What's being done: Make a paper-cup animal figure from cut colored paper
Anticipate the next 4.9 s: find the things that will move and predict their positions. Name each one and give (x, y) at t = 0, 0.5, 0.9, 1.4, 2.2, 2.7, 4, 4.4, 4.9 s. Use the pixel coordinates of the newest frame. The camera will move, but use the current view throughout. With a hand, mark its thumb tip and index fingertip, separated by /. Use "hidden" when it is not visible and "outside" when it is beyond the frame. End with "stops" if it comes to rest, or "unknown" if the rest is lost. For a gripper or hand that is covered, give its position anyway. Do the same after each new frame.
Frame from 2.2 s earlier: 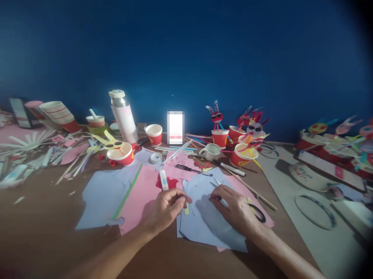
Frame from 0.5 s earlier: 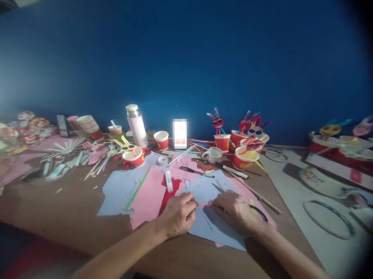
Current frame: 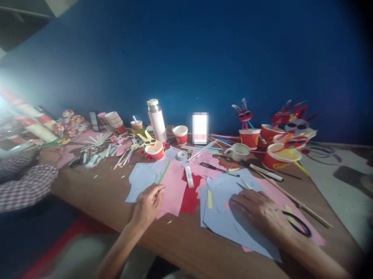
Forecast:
large pink paper sheet: (171, 188) (172, 183) (172, 185) (139, 163) (162, 198) (150, 199) stops
left hand: (162, 190)/(166, 189) (180, 197)/(174, 178) (171, 189)/(174, 186) (132, 178)/(132, 180) (151, 206)/(156, 192) (209, 200)/(216, 195) (234, 223)/(232, 224) (251, 245)/(241, 228) (253, 250)/(244, 224)
right hand: (236, 202)/(233, 202) (236, 203)/(237, 206) (238, 204)/(237, 206) (237, 204)/(234, 203) (237, 204)/(235, 204) (238, 204)/(239, 204) (239, 203)/(238, 205) (243, 198)/(239, 199) (251, 188)/(247, 189)

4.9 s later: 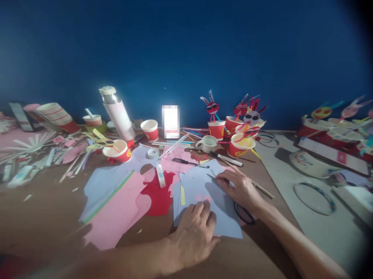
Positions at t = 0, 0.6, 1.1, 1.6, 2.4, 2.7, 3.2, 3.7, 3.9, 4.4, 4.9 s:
black pen: (185, 162) (185, 162) (186, 160) (215, 173) (200, 170) stops
white marker: (231, 160) (231, 160) (231, 160) (231, 160) (228, 160) (225, 159) (210, 194) (231, 208) (239, 210) (248, 206) (253, 222)
black marker cap: (220, 157) (220, 157) (220, 157) (220, 157) (215, 155) (215, 155) (195, 191) (205, 216) (211, 218) (223, 222) (227, 247)
left hand: (221, 239)/(214, 215) (218, 238)/(212, 215) (218, 237)/(212, 216) (218, 235)/(213, 218) (218, 237)/(214, 217) (214, 232)/(214, 218) (196, 188)/(201, 199) (210, 210)/(207, 225) (219, 224)/(212, 238) (224, 222)/(227, 234) (236, 252)/(222, 277)
right hand: (219, 180)/(215, 181) (200, 166)/(196, 163) (197, 164)/(194, 160) (227, 180)/(225, 179) (227, 162)/(226, 158) (227, 162)/(228, 159) (219, 198)/(213, 193) (226, 215)/(220, 211) (236, 207)/(228, 209) (238, 206)/(233, 213) (244, 220)/(239, 231)

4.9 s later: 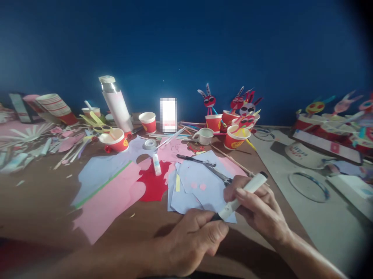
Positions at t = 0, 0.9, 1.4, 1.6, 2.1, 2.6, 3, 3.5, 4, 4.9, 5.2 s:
white marker: (244, 195) (257, 174) (265, 160) (268, 155) (226, 168) (224, 178) (222, 178) (220, 179) (221, 177) (226, 178) (228, 175)
black marker cap: (217, 219) hidden hidden (230, 243) hidden hidden hidden hidden hidden hidden hidden
left hand: (226, 222)/(211, 246) (243, 196)/(251, 230) outside (234, 247)/(231, 248) (206, 212)/(203, 208) (207, 208)/(204, 205) stops
right hand: (234, 191)/(230, 204) (247, 174)/(239, 196) unknown

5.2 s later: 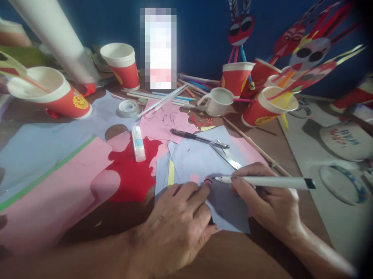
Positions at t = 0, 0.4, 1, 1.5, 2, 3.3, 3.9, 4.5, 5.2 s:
white marker: (265, 181) (254, 185) (250, 184) (250, 184) (256, 183) (256, 182) (261, 182) (256, 216) (247, 212)
right hand: (234, 179)/(234, 180) (226, 182)/(227, 185) (223, 182)/(225, 185) (224, 182)/(225, 185) (228, 180)/(229, 182) (229, 179)/(231, 183) (232, 177)/(234, 181) (225, 193)/(216, 186) (220, 203)/(215, 189)

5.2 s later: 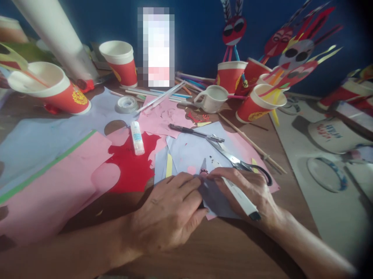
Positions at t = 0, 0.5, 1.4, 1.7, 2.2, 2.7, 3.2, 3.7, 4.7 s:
white marker: (239, 197) (238, 197) (249, 182) (246, 181) (248, 180) (253, 179) (249, 178) (250, 178) (289, 171)
left hand: (206, 209)/(205, 198) (205, 207)/(202, 200) (209, 210)/(207, 195) (208, 209)/(206, 196) (209, 208)/(205, 199) (208, 209)/(203, 200) (208, 208)/(204, 200) (208, 209)/(204, 199) (200, 210)/(200, 209)
right hand: (215, 191)/(210, 178) (217, 186)/(210, 178) (225, 177)/(225, 180) (223, 177)/(223, 179) (225, 176)/(224, 181) (227, 175)/(228, 179) (226, 175)/(226, 179) (227, 174)/(227, 179) (262, 158)/(254, 149)

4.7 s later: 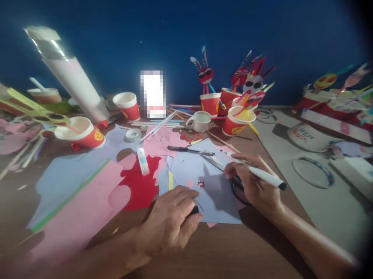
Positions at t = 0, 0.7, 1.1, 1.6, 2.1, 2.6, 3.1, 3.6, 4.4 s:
white marker: (258, 173) (269, 171) (246, 175) (218, 179) (212, 181) (210, 181) (214, 178) (216, 180) (215, 182)
black marker cap: (194, 212) (169, 192) (177, 204) stops
left hand: (198, 215)/(198, 214) (175, 194)/(177, 195) (180, 207)/(181, 205) (179, 211)/(183, 206) (182, 209)/(181, 208) (182, 209)/(181, 208) (182, 209)/(182, 207) stops
right hand: (238, 165)/(232, 159) (251, 163)/(235, 158) (224, 172)/(222, 170) (203, 178)/(204, 182) (198, 179)/(200, 186) (197, 178)/(197, 187) (201, 178)/(203, 184) (203, 179)/(205, 186) (200, 181)/(204, 186)

